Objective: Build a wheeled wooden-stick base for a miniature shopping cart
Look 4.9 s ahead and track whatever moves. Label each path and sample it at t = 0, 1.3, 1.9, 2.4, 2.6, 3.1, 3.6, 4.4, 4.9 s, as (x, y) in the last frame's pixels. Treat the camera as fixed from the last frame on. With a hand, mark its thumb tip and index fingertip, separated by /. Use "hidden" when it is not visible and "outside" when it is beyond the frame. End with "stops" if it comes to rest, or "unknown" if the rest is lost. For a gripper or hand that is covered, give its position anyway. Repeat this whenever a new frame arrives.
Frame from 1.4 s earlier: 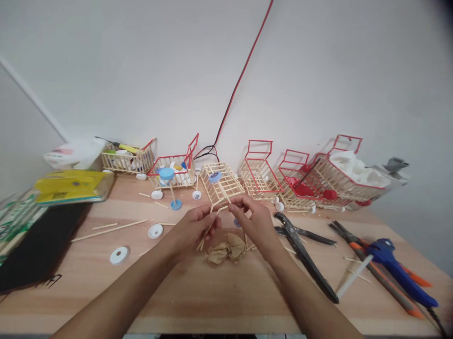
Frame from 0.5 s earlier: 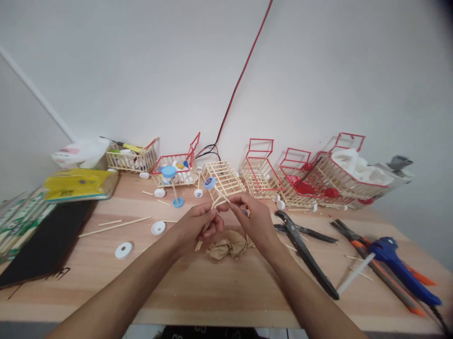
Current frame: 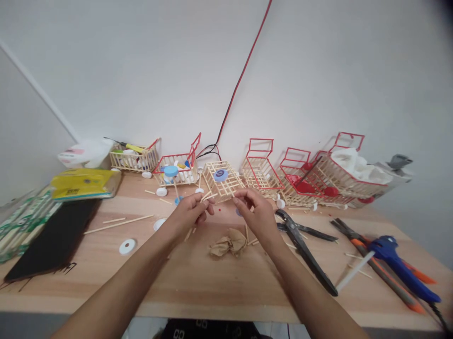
wooden axle with two blue wheels: (231, 194) (219, 216) (220, 215) (225, 218) stops
bent wooden stick: (197, 217) (203, 211) (195, 219) (212, 223) (217, 218) (228, 225) (222, 235) (218, 240) (209, 241)
bent wooden stick: (195, 221) (205, 209) (197, 220) (215, 223) (219, 218) (229, 224) (224, 235) (219, 240) (227, 243)
left hand: (214, 201)/(214, 205) (206, 218)/(207, 219) (212, 194)/(214, 200) (218, 197)/(224, 199) (226, 194)/(228, 197) (236, 199)/(242, 201) (218, 224)/(219, 225) (227, 224)/(218, 231) (220, 226)/(214, 237)
right hand: (234, 199)/(233, 198) (234, 215)/(230, 214) (231, 218)/(231, 219) (235, 213)/(229, 213) (231, 218)/(224, 222) (226, 225)/(229, 231) (221, 236)/(217, 241) (215, 236)/(220, 246) (224, 237)/(229, 249)

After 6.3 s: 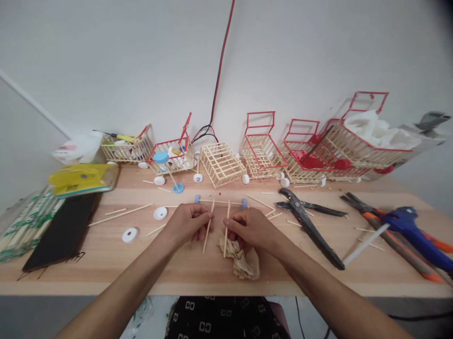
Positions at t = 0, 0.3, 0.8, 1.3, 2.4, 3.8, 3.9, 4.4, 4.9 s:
bent wooden stick: (227, 229) (227, 229) (218, 231) stops
crumpled brown paper: (242, 259) (242, 259) (242, 259) (251, 257) (254, 268) (249, 289) (241, 270) (254, 239) (247, 233)
left hand: (216, 215)/(212, 225) (214, 217)/(212, 222) (210, 215)/(206, 216) (210, 217)/(207, 216) stops
right hand: (223, 222)/(231, 238) (224, 223)/(231, 239) (232, 240)/(230, 231) (255, 251)/(252, 257) (263, 271)/(246, 254) (253, 277)/(250, 284) (244, 265)/(244, 271) (252, 230)/(248, 235) (257, 221)/(257, 222)

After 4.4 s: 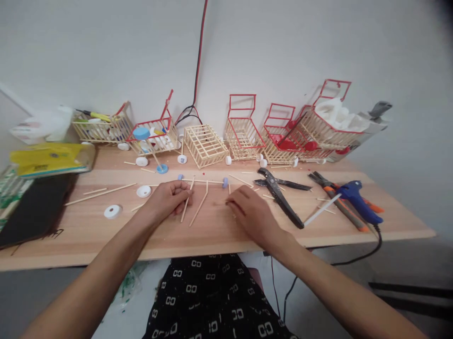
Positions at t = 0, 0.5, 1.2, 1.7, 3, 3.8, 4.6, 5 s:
crumpled brown paper: (231, 206) (225, 204) (219, 200) hidden (229, 223) (243, 199) (248, 190) (251, 184)
right hand: (230, 201)/(227, 206) (235, 195)/(236, 197) (226, 198)/(225, 197) (224, 197)/(220, 196) (237, 218)/(237, 225) (244, 197)/(242, 202) (230, 185)/(224, 184) (264, 170)/(261, 172)

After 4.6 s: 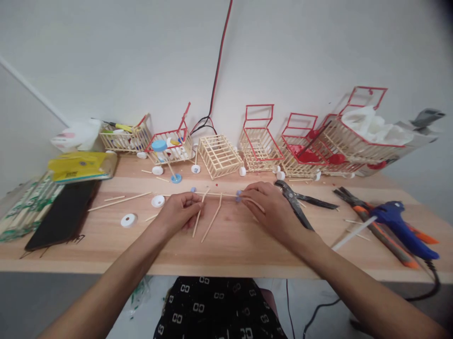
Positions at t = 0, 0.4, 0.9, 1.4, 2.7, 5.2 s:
bent wooden stick: (200, 213) (200, 213) (202, 213) (201, 217) (200, 217) (197, 223)
bent wooden stick: (213, 219) (213, 219) (213, 219) (213, 219) (218, 212) (221, 223)
left hand: (203, 205)/(203, 206) (206, 206)/(203, 207) (207, 206)/(204, 208) (207, 208)/(204, 210) (206, 208)/(201, 211) (203, 214)/(199, 216)
right hand: (246, 200)/(239, 198) (284, 186)/(280, 188) (309, 198)/(311, 202) (306, 197)/(307, 201) (214, 249)/(207, 243) unknown

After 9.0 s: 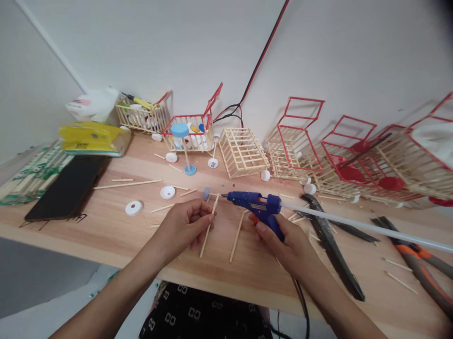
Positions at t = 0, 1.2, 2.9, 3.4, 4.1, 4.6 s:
right hand: (258, 223)/(254, 223) (257, 224)/(252, 221) (259, 223)/(260, 229) (261, 224)/(267, 236) (259, 224)/(260, 228) (259, 223)/(259, 227)

